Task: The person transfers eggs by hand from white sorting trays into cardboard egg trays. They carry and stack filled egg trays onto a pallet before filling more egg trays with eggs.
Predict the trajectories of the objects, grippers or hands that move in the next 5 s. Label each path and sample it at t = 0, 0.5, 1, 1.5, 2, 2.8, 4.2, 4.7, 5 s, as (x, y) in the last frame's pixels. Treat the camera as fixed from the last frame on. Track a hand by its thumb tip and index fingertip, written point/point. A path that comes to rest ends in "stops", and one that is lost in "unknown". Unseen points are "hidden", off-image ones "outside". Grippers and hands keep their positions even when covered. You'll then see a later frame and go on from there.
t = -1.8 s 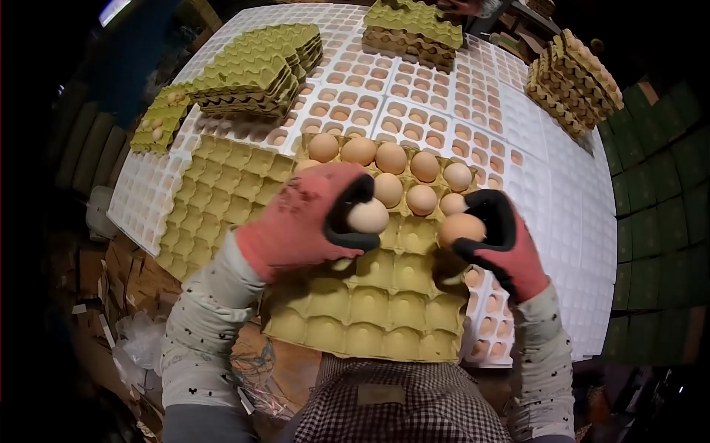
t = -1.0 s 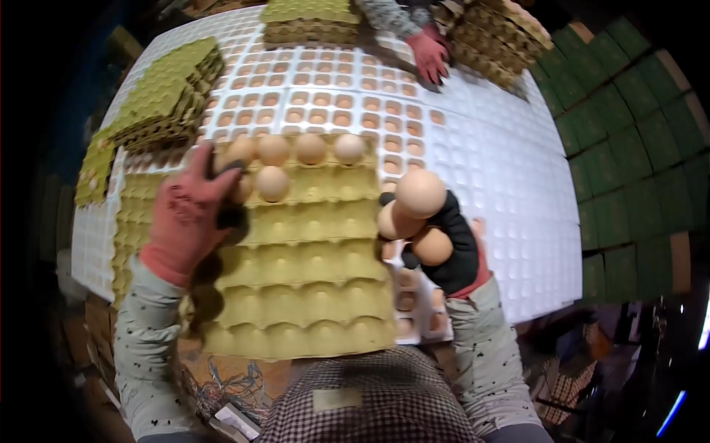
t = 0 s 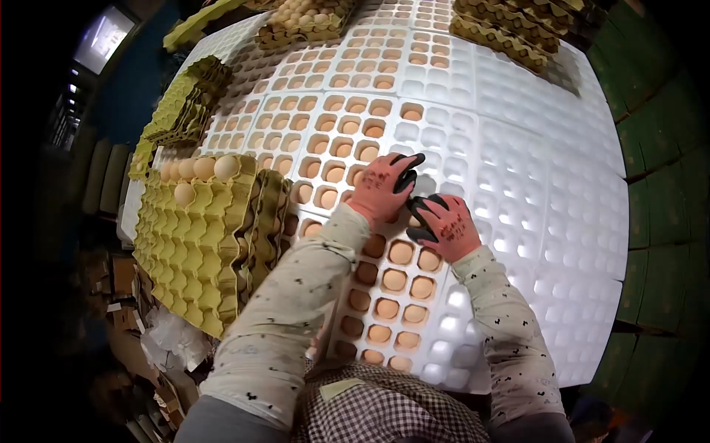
yellow-green cardboard egg tray: (194, 238) (194, 238) (194, 238) (194, 238) (194, 238) (194, 238) (149, 213) stops
handful of eggs: (177, 179) (177, 179) (158, 176) (168, 169) (187, 167) (425, 130) hidden hidden hidden
handful of eggs: (205, 167) (205, 167) (221, 168) (188, 165) (285, 232) (448, 164) hidden hidden hidden
handful of eggs: hidden hidden hidden hidden hidden hidden (163, 280) (124, 271) (157, 284)
handful of eggs: hidden hidden hidden hidden hidden hidden (222, 302) (214, 305) (197, 292)
left hand: (411, 187)/(417, 163) (308, 192)/(327, 144) (136, 192)/(139, 164) (153, 187)/(151, 159) (168, 182)/(168, 150) (433, 131)/(437, 114) (128, 287)/(112, 261) (129, 280)/(135, 258) (166, 293)/(157, 271)
right hand: (419, 240)/(417, 208) (426, 225)/(427, 195) (214, 189)/(213, 154) (183, 181)/(183, 150) (290, 198)/(283, 199) (436, 159)/(452, 142) (227, 275)/(229, 241) (207, 321)/(203, 293) (187, 306)/(180, 287)

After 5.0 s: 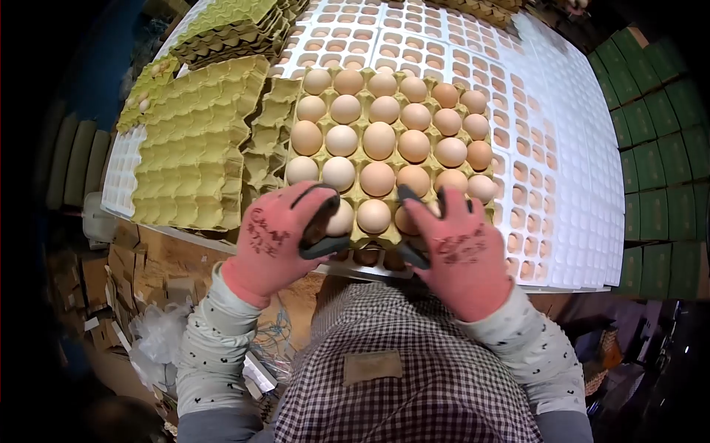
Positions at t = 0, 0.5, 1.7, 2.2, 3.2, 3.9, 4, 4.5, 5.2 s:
handful of eggs: (333, 218) (377, 207) (574, 214) hidden hidden hidden hidden (555, 205) (555, 205)
handful of eggs: (416, 218) (529, 253) (589, 227) (574, 220) stops
handful of eggs: (338, 174) (338, 174) (338, 174) (338, 174) (298, 163) (376, 165) (377, 170) (585, 269) (577, 235)
handful of eggs: (450, 184) (450, 184) (450, 184) (450, 184) (458, 189) (439, 169) (508, 172) (588, 266) (593, 242)
left hand: (328, 241)/(341, 191) (396, 237)/(372, 180) (581, 207)/(586, 192) (601, 245)/(611, 224) (298, 187)/(297, 144) (379, 199)/(395, 162) (379, 206)/(396, 167) (592, 284)/(590, 243) (577, 232)/(582, 217)
right hand: (424, 238)/(421, 205) (554, 248)/(530, 227) (603, 222)/(610, 208) (595, 223)/(603, 213) (474, 206)/(476, 165) (464, 186)/(461, 143) (533, 180)/(518, 137) (606, 253)/(590, 248) (598, 239)/(606, 229)

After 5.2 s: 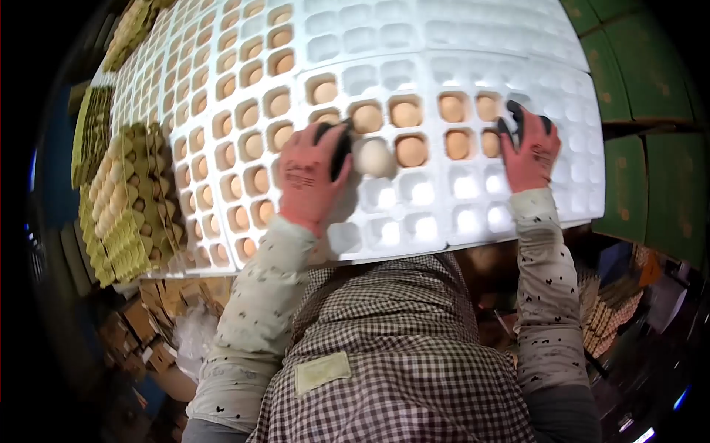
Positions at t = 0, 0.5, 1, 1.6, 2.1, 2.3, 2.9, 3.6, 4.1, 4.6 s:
handful of eggs: (104, 228) (104, 228) (98, 236) (96, 232) (94, 240) (102, 290) (389, 195) hidden hidden hidden
handful of eggs: (117, 207) (117, 207) (117, 207) (117, 206) (100, 218) (133, 225) (504, 184) hidden hidden hidden
left hand: (350, 154)/(344, 121) (153, 324)/(131, 286) (104, 253)/(90, 233) (98, 242)/(85, 225) (94, 252)/(85, 235) (98, 297)/(100, 270) (390, 220)/(389, 176) (157, 321)/(130, 293) (94, 228)/(83, 209) (92, 221)/(83, 207)
right hand: (503, 133)/(516, 108) (225, 202)/(217, 163) (230, 181)/(233, 161) (118, 223)/(106, 200) (88, 229)/(92, 208) (109, 212)/(121, 208) (501, 199)/(514, 159) (350, 160)/(339, 130) (103, 183)/(104, 159) (106, 206)/(95, 185)

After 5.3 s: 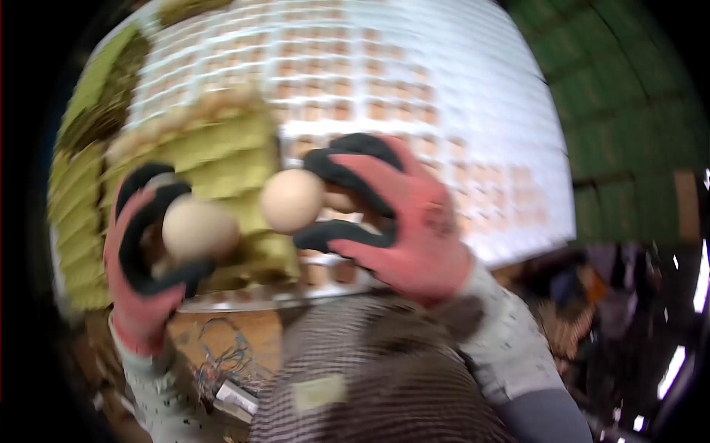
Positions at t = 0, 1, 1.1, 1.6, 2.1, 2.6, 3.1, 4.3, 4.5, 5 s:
yellow-green cardboard egg tray: (200, 188) (200, 188) (200, 188) (200, 188) (200, 188) (200, 188) (200, 188) (179, 191) (178, 154) (75, 165)
cardboard tray with eggs: hidden hidden hidden hidden hidden hidden hidden hidden (143, 343) (166, 234)
handful of eggs: (194, 230) (491, 247) hidden hidden hidden hidden hidden hidden hidden hidden
handful of eggs: (311, 202) (534, 233) hidden hidden hidden hidden hidden hidden hidden hidden
handful of eggs: (142, 140) (142, 140) (142, 140) (122, 153) (154, 146) (155, 147) (457, 173) hidden hidden hidden
handful of eggs: (220, 105) (220, 105) (220, 105) (220, 105) (227, 107) (189, 105) (498, 189) hidden hidden hidden
left hand: (206, 264)/(177, 193) (485, 266)/(494, 241) (477, 276)/(488, 242) (105, 186)/(102, 140) (129, 172)/(125, 137) (147, 158)/(146, 120) (480, 195)/(492, 151) (295, 253)/(242, 216) (259, 310)/(218, 263) (105, 286)/(90, 255)
right hand: (346, 239)/(336, 166) (534, 222)/(544, 207) (512, 224)/(517, 203) (313, 165)/(303, 119) (207, 118)/(214, 82) (177, 117)/(194, 81) (512, 192)/(513, 174) (511, 142)/(513, 128) (464, 137)/(462, 114) (267, 215)/(280, 183)

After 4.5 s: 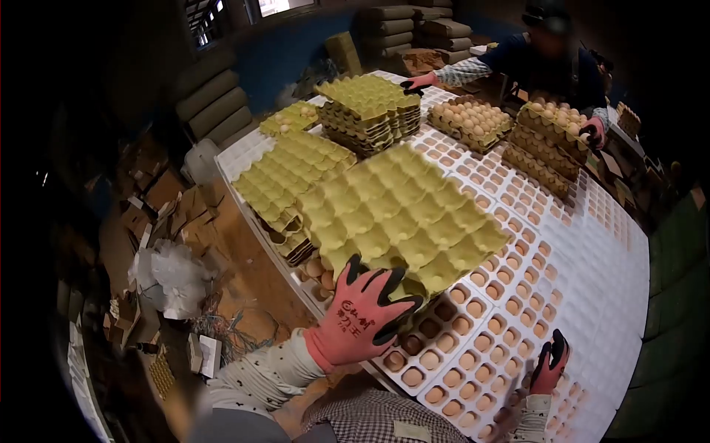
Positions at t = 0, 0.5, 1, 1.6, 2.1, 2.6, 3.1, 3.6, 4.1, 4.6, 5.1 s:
yellow-green cardboard egg tray: (399, 227) (339, 165) stops
cardboard tray with eggs: (322, 275) (370, 257) (389, 265) (519, 377) (528, 374) stops
handful of eggs: hidden (322, 271) (322, 271) (322, 271) (430, 366) (470, 362) (458, 370) outside hidden hidden hidden
handful of eggs: hidden (382, 321) (382, 321) (382, 321) (545, 436) (516, 423) outside outside hidden hidden hidden
handful of eggs: hidden hidden hidden hidden hidden hidden hidden hidden (579, 418) (534, 400) (529, 378)
handful of eggs: hidden hidden hidden hidden hidden hidden hidden hidden (584, 422) (558, 419) (551, 409)
left hand: (391, 331)/(408, 297) (302, 225)/(309, 202) (342, 222)/(353, 223) (489, 376)/(490, 348) (480, 418)/(490, 390) (492, 402)/(514, 382) (529, 430)/(541, 398) outside outside/(601, 430) (510, 405)/(521, 379) (503, 384)/(528, 366)
right hand: (547, 349)/(556, 334) (419, 305)/(436, 298) (411, 305)/(430, 297) (553, 411)/(559, 397) outside/(561, 429) (508, 442)/(530, 420) outside outside outside/(599, 434) (543, 429)/(557, 409) (539, 416)/(546, 397)

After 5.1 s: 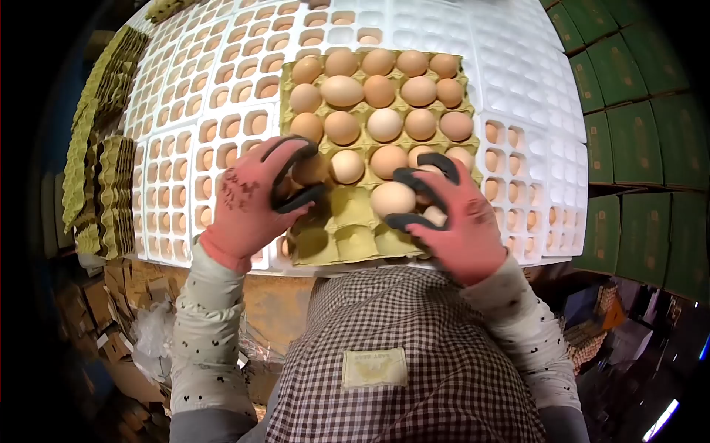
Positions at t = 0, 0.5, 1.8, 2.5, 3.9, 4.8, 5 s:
handful of eggs: (302, 174) (479, 142) hidden hidden hidden hidden hidden
handful of eggs: (405, 203) (582, 197) hidden hidden hidden hidden hidden
handful of eggs: (347, 166) hidden (411, 161) (288, 95) (584, 148) hidden hidden
handful of eggs: (424, 158) (424, 158) (449, 165) (509, 150) (577, 157) (566, 150) hidden
left hand: (306, 199)/(312, 150) (468, 174)/(436, 112) (391, 201)/(412, 147) (296, 141)/(304, 94) (581, 159)/(582, 138) (571, 222)/(586, 186) (449, 243)/(460, 185)
right hand: (414, 213)/(403, 176) (575, 210)/(583, 192) (501, 196)/(497, 154) (490, 155)/(492, 112) (583, 151)/(592, 138) (574, 172)/(583, 161) (573, 159)/(581, 143)

